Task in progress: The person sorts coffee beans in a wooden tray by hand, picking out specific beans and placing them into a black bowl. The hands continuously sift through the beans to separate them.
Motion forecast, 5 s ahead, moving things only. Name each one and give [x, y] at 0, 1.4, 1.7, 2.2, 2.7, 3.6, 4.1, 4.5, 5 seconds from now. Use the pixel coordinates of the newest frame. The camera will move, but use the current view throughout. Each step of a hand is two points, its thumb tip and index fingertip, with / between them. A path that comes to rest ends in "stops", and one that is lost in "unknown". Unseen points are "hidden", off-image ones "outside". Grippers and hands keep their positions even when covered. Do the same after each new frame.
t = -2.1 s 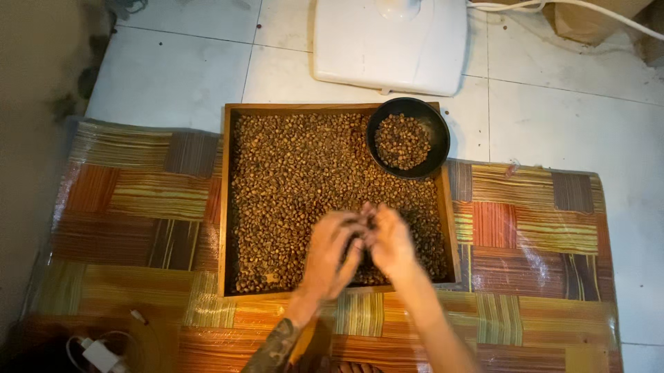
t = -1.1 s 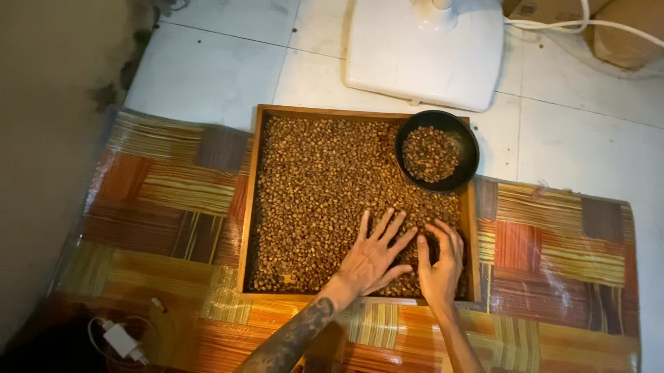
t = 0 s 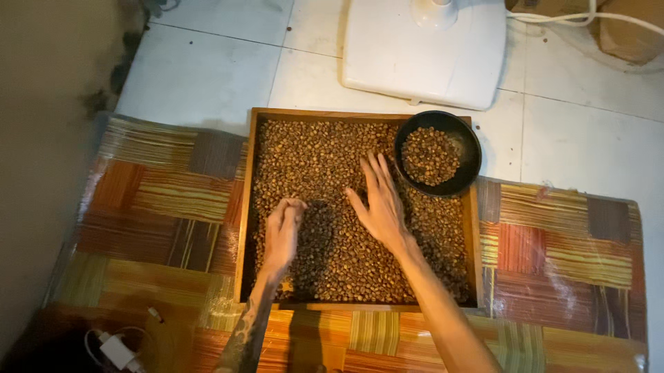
left hand: [291, 206]/[306, 210] [322, 138]/[318, 150] [282, 197]/[299, 212] [321, 223]/[317, 212] [297, 221]/[307, 230] [344, 244]/[341, 229] [346, 253]/[349, 247] [356, 264]/[357, 259] [339, 247]/[344, 242]
right hand: [347, 188]/[360, 159] [385, 243]/[398, 209] [340, 175]/[361, 142] [335, 256]/[342, 211] [368, 193]/[367, 183] [363, 230]/[365, 227] [364, 270]/[369, 260] [401, 248]/[397, 242] [361, 231]/[357, 230]

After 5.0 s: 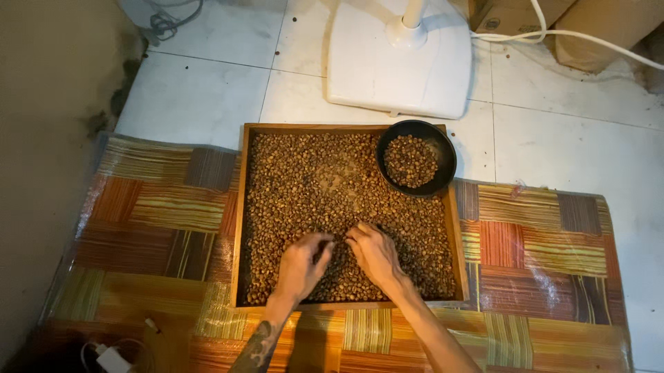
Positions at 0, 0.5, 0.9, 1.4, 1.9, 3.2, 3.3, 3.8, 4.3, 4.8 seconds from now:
left hand: [330, 247]/[334, 243] [329, 238]/[328, 229] [319, 228]/[320, 217] [346, 216]/[334, 226] [345, 230]/[348, 241] [363, 242]/[362, 225] [334, 229]/[321, 206] [363, 221]/[344, 184] [303, 214]/[291, 189] [339, 235]/[342, 224]
right hand: [350, 231]/[347, 232] [367, 233]/[377, 239] [378, 235]/[380, 230] [358, 211]/[357, 219] [376, 237]/[369, 234] [397, 214]/[386, 211] [427, 184]/[425, 192] [425, 232]/[426, 216] [318, 238]/[332, 201] [430, 231]/[433, 223]

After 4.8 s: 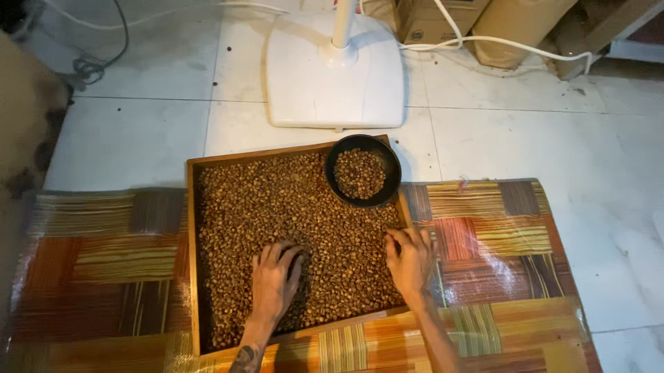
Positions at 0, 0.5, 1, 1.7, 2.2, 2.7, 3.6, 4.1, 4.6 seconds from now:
left hand: [299, 258]/[301, 246] [295, 250]/[292, 248] [355, 234]/[358, 225] [283, 243]/[280, 237] [320, 243]/[319, 240] [333, 232]/[326, 235] [346, 251]/[346, 253] [276, 245]/[274, 243] [271, 240]/[268, 240]
right hand: [387, 238]/[390, 230] [390, 235]/[392, 230] [366, 234]/[365, 230] [332, 261]/[328, 255] [346, 227]/[344, 229] [349, 224]/[345, 223] [350, 238]/[341, 243] [342, 225]/[346, 234] [356, 237]/[355, 235]

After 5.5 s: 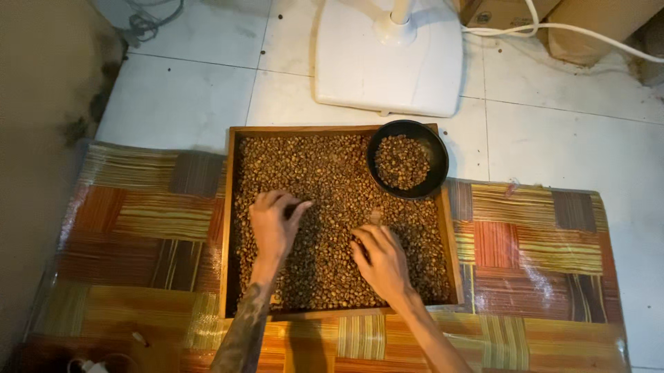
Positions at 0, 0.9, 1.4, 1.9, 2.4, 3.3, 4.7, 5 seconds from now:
left hand: [312, 205]/[299, 203] [294, 231]/[291, 220] [293, 230]/[291, 227] [279, 235]/[278, 242] [294, 243]/[291, 246] [328, 249]/[324, 248] [319, 233]/[315, 233] [311, 227]/[315, 221]
right hand: [351, 242]/[350, 232] [336, 247]/[336, 236] [373, 243]/[366, 240] [374, 230]/[383, 226] [374, 256]/[372, 249] [367, 239]/[354, 243] [360, 243]/[361, 242] [351, 243]/[344, 236]

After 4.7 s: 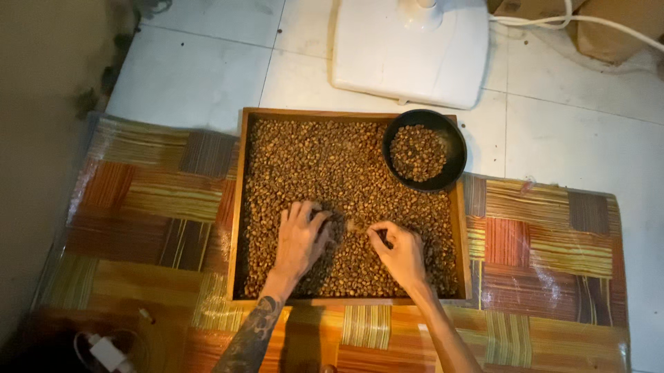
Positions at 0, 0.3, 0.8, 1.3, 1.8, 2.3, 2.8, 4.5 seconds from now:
left hand: [330, 221]/[326, 220] [323, 214]/[327, 209] [329, 224]/[320, 219] [312, 214]/[311, 224] [320, 248]/[317, 253] [334, 249]/[347, 245] [311, 214]/[286, 185] [298, 209]/[294, 209]
right hand: [372, 232]/[372, 232] [363, 232]/[356, 225] [344, 228]/[345, 222] [344, 230]/[339, 221] [375, 226]/[371, 232] [356, 235]/[338, 238] [439, 177]/[453, 158] [312, 197]/[316, 200]

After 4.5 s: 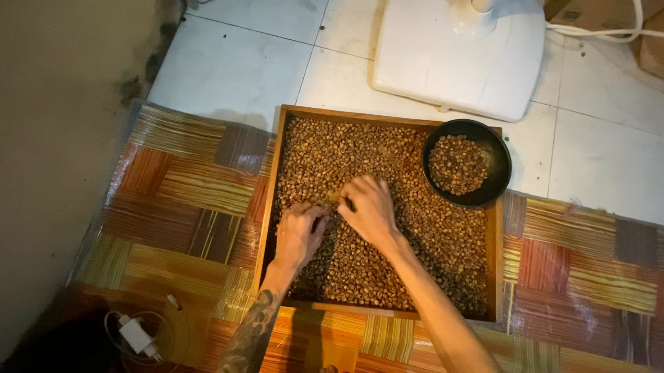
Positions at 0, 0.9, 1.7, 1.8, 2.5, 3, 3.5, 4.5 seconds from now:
left hand: [328, 212]/[324, 211] [332, 188]/[333, 180] [308, 162]/[311, 161] [315, 168]/[321, 166] [371, 228]/[381, 227] [437, 264]/[437, 238] [352, 222]/[340, 193] [363, 191]/[358, 171]
right hand: [343, 201]/[348, 204] [413, 242]/[409, 243] [411, 243]/[406, 248] [410, 243]/[406, 247] [405, 243]/[387, 237] [515, 173]/[494, 162] [403, 216]/[404, 198] [383, 177]/[406, 144]

